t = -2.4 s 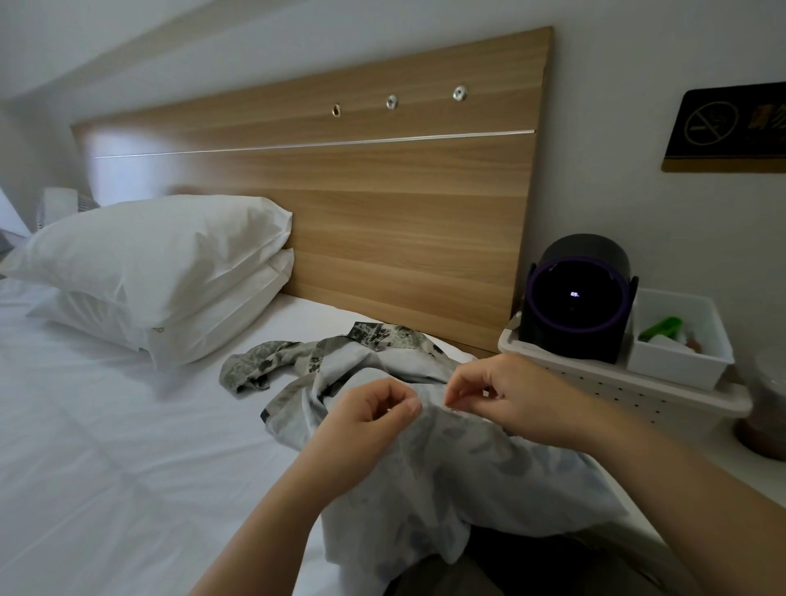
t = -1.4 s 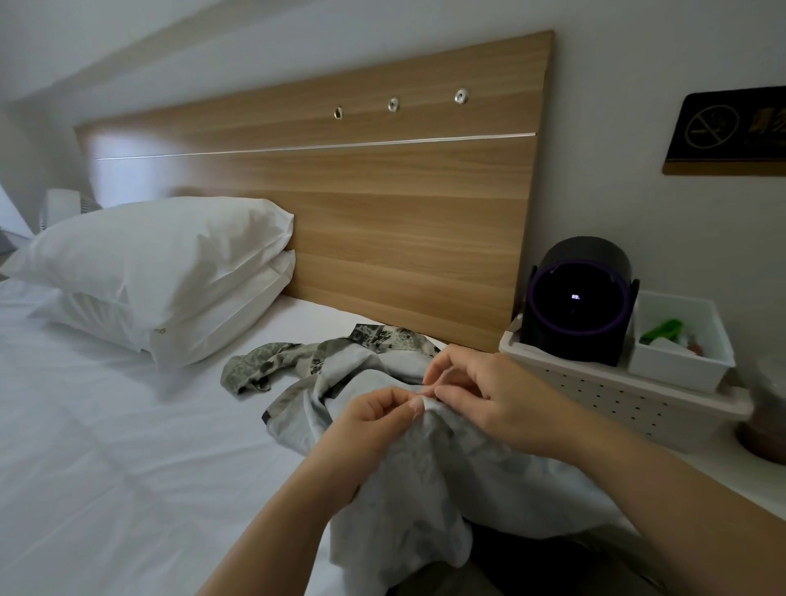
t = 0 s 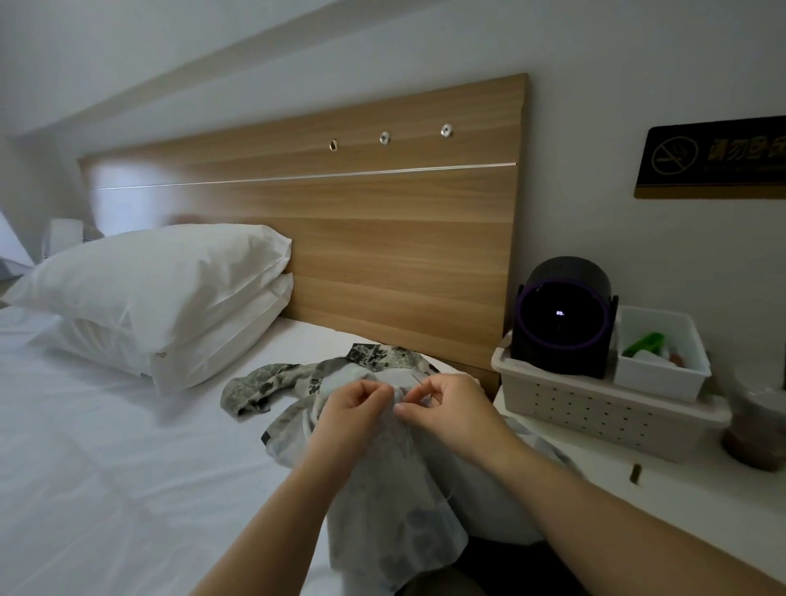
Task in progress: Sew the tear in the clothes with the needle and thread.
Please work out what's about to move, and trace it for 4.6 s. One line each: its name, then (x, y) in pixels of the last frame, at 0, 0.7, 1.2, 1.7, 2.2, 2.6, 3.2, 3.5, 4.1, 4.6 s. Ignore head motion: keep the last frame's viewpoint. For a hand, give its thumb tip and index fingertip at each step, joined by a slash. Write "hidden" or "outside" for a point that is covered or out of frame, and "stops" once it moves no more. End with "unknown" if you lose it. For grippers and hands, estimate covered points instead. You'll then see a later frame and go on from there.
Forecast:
sewing needle with white thread: (398, 402) (433, 457) (420, 413) (418, 418) (412, 430) (409, 424) (400, 414) (405, 401) (492, 362) (484, 355)
left hand: (391, 387)/(396, 401) (373, 389)/(382, 399) (391, 403)/(393, 419) (392, 410)/(397, 423) (391, 407)/(399, 417) (400, 414)/(403, 424) (400, 405)/(406, 410) (415, 409)/(416, 422) (388, 397)/(379, 413) (383, 388)/(378, 405)
right hand: (387, 406)/(402, 402) (433, 464)/(435, 458) (409, 422)/(415, 417) (422, 404)/(414, 421) (407, 433)/(409, 449) (409, 424)/(407, 441) (393, 419)/(403, 406) (402, 402)/(398, 413) (493, 364)/(489, 378) (489, 354)/(486, 367)

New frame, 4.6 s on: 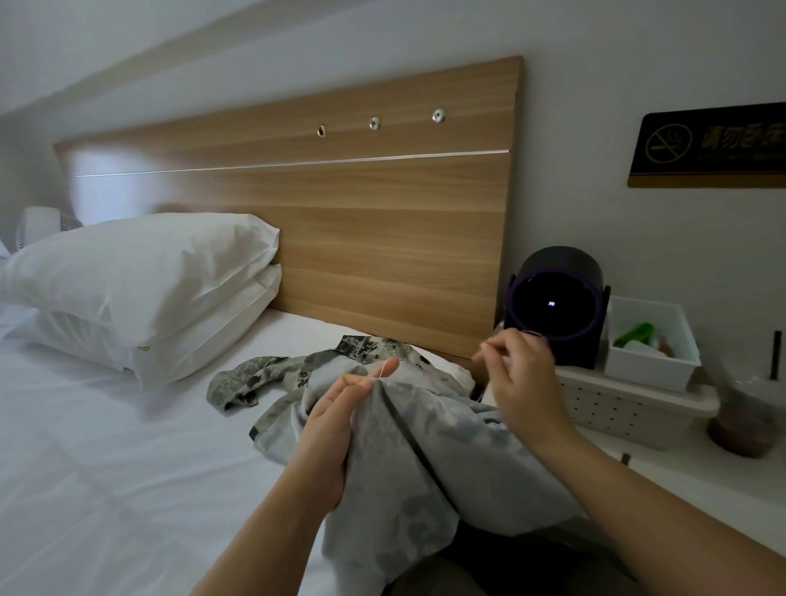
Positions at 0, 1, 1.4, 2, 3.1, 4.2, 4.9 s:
sewing needle with white thread: (478, 347) (405, 406) (403, 409) (396, 410) (376, 406) (409, 382) (385, 431)
left hand: (374, 381)/(369, 399) (386, 412)/(387, 425) (384, 409)/(384, 422) (380, 412)/(381, 423) (384, 410)/(392, 420) (355, 397)/(360, 409) (368, 399)/(376, 416)
right hand: (483, 346)/(480, 358) (413, 397)/(400, 405) (415, 401)/(396, 409) (405, 397)/(389, 409) (379, 411)/(375, 413) (407, 389)/(404, 387) (378, 425)/(386, 431)

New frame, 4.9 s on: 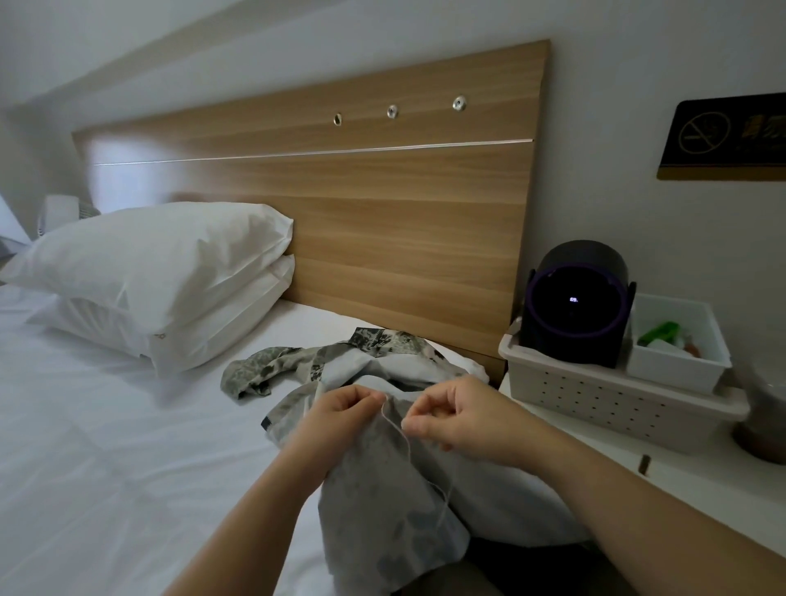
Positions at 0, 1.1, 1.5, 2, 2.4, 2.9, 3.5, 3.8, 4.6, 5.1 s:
gray patterned garment: (405, 455) (419, 455) (414, 460) (413, 457) (413, 459) (411, 463) (417, 452) (419, 456) (427, 441) (424, 442)
sewing needle with white thread: (402, 425) (436, 398) (419, 429) (421, 423) (417, 415) (417, 388) (416, 373) (435, 362) (544, 346) (443, 348)
left hand: (383, 392)/(392, 410) (412, 415)/(411, 430) (408, 414)/(408, 428) (411, 415)/(416, 422) (405, 400)/(411, 412) (407, 397)/(413, 402) (412, 385)/(416, 395) (421, 391)/(424, 406) (401, 372)/(396, 381) (413, 379)/(419, 387)
right hand: (395, 420)/(402, 426) (442, 379)/(425, 401) (418, 430)/(414, 459) (426, 419)/(422, 453) (415, 424)/(415, 422) (401, 441)/(406, 428) (426, 379)/(427, 388) (429, 364)/(423, 379) (555, 355)/(546, 364) (448, 351)/(444, 367)

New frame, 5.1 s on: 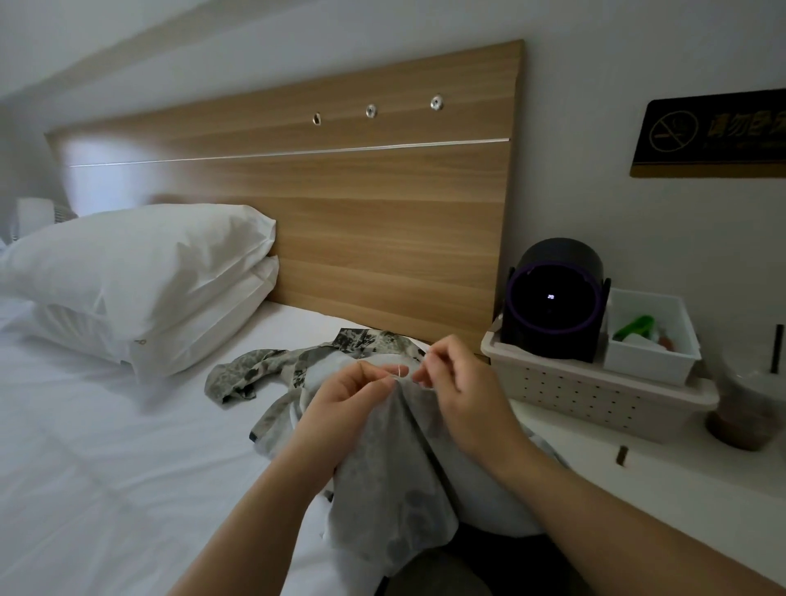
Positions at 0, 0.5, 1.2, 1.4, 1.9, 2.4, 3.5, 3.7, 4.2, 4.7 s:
sewing needle with white thread: (420, 349) (419, 390) (428, 410) (428, 412) (428, 423) (411, 413) (445, 402) (455, 398) (391, 383) (394, 387)
left hand: (391, 381)/(396, 389) (404, 411)/(400, 419) (399, 409)/(400, 416) (401, 411)/(399, 419) (403, 419)/(404, 430) (416, 421)/(420, 430) (348, 376)/(360, 392) (350, 375)/(361, 387) (380, 381)/(388, 389) (386, 381)/(395, 390)
right hand: (425, 352)/(421, 368) (417, 386)/(418, 398) (430, 407)/(425, 417) (432, 411)/(427, 420) (433, 419)/(423, 430) (409, 412)/(405, 413) (445, 404)/(439, 423) (451, 399)/(449, 405) (388, 387)/(398, 393) (389, 391)/(400, 390)

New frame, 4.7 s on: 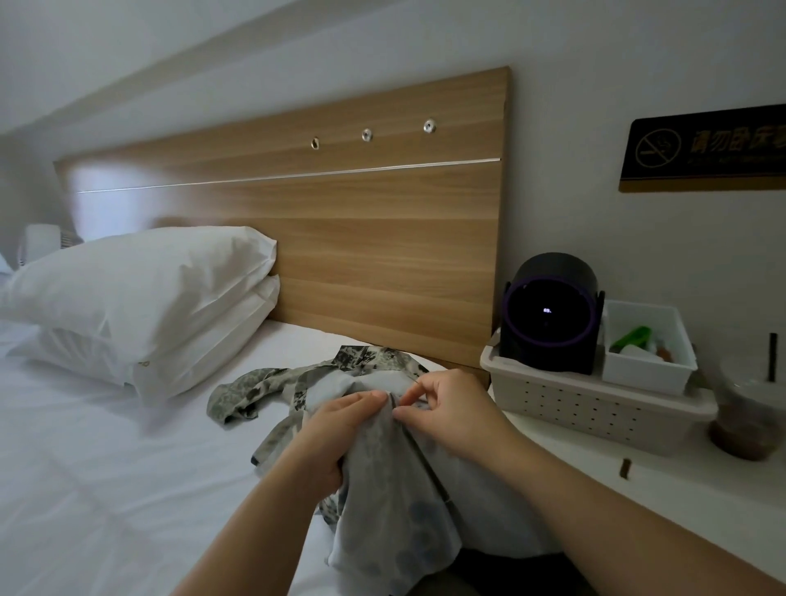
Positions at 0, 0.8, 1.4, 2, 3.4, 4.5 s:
gray patterned garment: (398, 460) (400, 459) (401, 466) (403, 479) (398, 473) (407, 470)
sewing needle with white thread: (393, 404) (400, 368) (403, 423) (412, 426) (392, 435) (516, 339)
left hand: (385, 398)/(395, 406) (368, 398)/(375, 410) (383, 412)/(386, 419) (396, 431)/(396, 445) (384, 413)/(386, 423) (393, 427)/(391, 446)
right hand: (388, 409)/(399, 407) (402, 361)/(409, 378) (393, 431)/(403, 427) (419, 407)/(403, 431) (394, 439)/(390, 438) (504, 349)/(493, 347)

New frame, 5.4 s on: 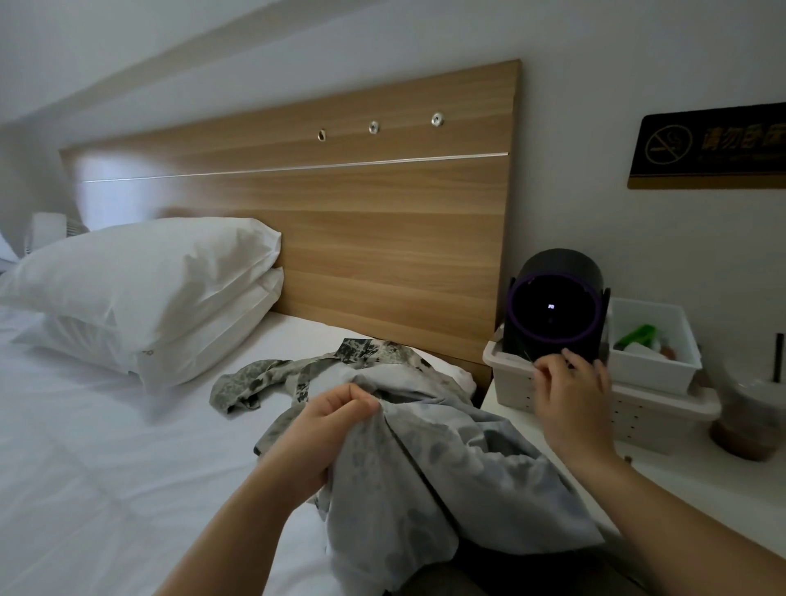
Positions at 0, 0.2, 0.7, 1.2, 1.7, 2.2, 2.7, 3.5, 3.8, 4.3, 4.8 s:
sewing needle with white thread: (537, 361) (441, 361) (416, 392) (422, 421) (426, 425) (428, 428) (428, 425) (425, 422) (425, 420) (424, 433) (419, 430)
left hand: (380, 403)/(378, 415) (389, 400)/(389, 415) (412, 438)/(406, 447) (412, 432)/(410, 442) (404, 427)/(400, 438) (404, 428)/(404, 436) (406, 422)/(404, 435) (402, 423)/(403, 433) (403, 424)/(403, 434) (406, 425)/(408, 438) (410, 431)/(410, 440)
right hand: (536, 374)/(535, 379) (445, 356)/(440, 368) (415, 388)/(413, 395) (427, 415)/(421, 424) (432, 421)/(428, 431) (434, 426)/(429, 437) (434, 422)/(429, 436) (433, 420)/(424, 432) (431, 418)/(423, 430) (433, 429)/(420, 437) (421, 425)/(421, 424)

